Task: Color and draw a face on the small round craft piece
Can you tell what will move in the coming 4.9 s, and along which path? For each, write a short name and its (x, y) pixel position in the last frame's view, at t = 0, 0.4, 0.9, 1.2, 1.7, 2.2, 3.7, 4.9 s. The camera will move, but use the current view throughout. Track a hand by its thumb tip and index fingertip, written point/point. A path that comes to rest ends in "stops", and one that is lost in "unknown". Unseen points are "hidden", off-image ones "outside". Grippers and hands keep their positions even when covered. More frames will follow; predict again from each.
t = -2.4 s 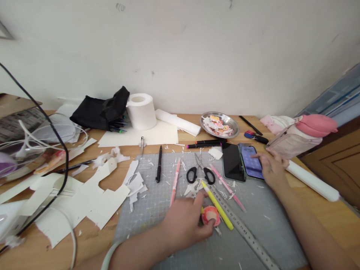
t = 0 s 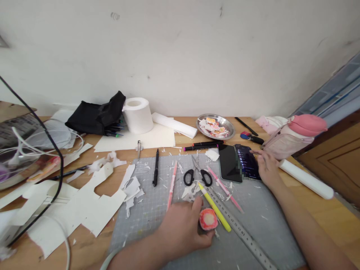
thin dark pen: hidden hidden hidden (267, 159) (271, 160) (269, 169) (270, 166) (270, 164)
right hand: (259, 156)/(250, 153) (255, 155)/(248, 152) (260, 155)/(250, 153) (258, 155)/(254, 154) (257, 157)/(258, 159) (256, 166)/(254, 174) (259, 162)/(254, 167) (259, 158)/(253, 163)

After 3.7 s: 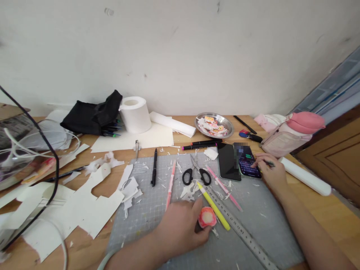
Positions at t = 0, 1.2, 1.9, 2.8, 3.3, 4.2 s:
thin dark pen: (268, 164) (268, 162) (276, 166) (274, 168) (274, 167) (266, 162)
left hand: (207, 225)/(198, 216) (206, 224)/(198, 216) (206, 220)/(198, 216) (205, 217)/(199, 215) (206, 224)/(198, 215) (208, 225)/(198, 216)
right hand: (258, 160)/(253, 166) (258, 156)/(252, 161) (265, 163)/(261, 170) (263, 166)/(260, 174) (264, 165)/(260, 172) (257, 157)/(250, 159)

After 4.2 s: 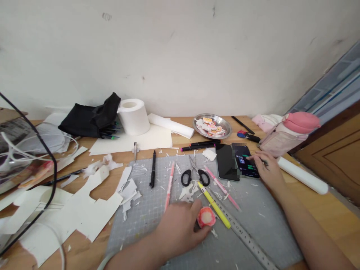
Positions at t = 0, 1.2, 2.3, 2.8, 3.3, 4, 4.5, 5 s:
right hand: (255, 157)/(248, 159) (260, 155)/(253, 159) (262, 155)/(255, 159) (261, 155)/(254, 159) (260, 155)/(254, 159) (250, 157)/(245, 158) (250, 167)/(245, 170) (253, 158)/(246, 157)

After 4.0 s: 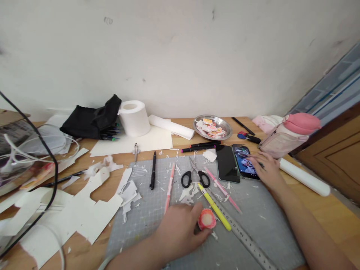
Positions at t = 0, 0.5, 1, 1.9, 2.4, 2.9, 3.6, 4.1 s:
thin dark pen: (260, 164) (266, 170) (264, 164) (263, 165) (270, 165) (268, 166) (268, 165) (262, 163)
right hand: (251, 158)/(245, 159) (250, 168)/(246, 171) (253, 159)/(246, 158) (251, 159)/(244, 160) (258, 157)/(250, 164) (259, 157)/(249, 161) (257, 155)/(250, 162) (254, 156)/(248, 156)

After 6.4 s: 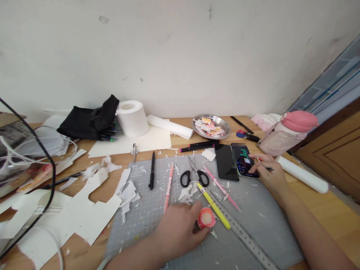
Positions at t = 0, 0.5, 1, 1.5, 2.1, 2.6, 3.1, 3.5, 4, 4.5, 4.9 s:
thin dark pen: (268, 169) (268, 168) (268, 168) (267, 169) (267, 161) (267, 162) (267, 165) (268, 163) (268, 162) (265, 160) (268, 159)
right hand: (255, 163)/(252, 174) (255, 163)/(252, 174) (256, 164)/(252, 174) (255, 164)/(252, 173) (258, 155)/(251, 161) (257, 155)/(251, 161) (256, 158)/(251, 166) (257, 156)/(251, 164) (258, 155)/(252, 163) (256, 154)/(249, 161) (258, 151)/(250, 154)

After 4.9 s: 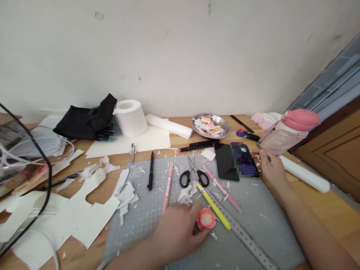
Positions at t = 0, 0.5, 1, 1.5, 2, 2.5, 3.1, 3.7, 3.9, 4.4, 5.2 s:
smartphone with lit screen: (245, 160) (246, 162) (262, 187) (260, 190) stops
right hand: (259, 150)/(251, 153) (241, 137)/(237, 144) (263, 152)/(251, 161) (270, 148)/(253, 158) (272, 147)/(253, 157) (265, 149)/(251, 160) (266, 150)/(250, 160) (262, 150)/(247, 161) stops

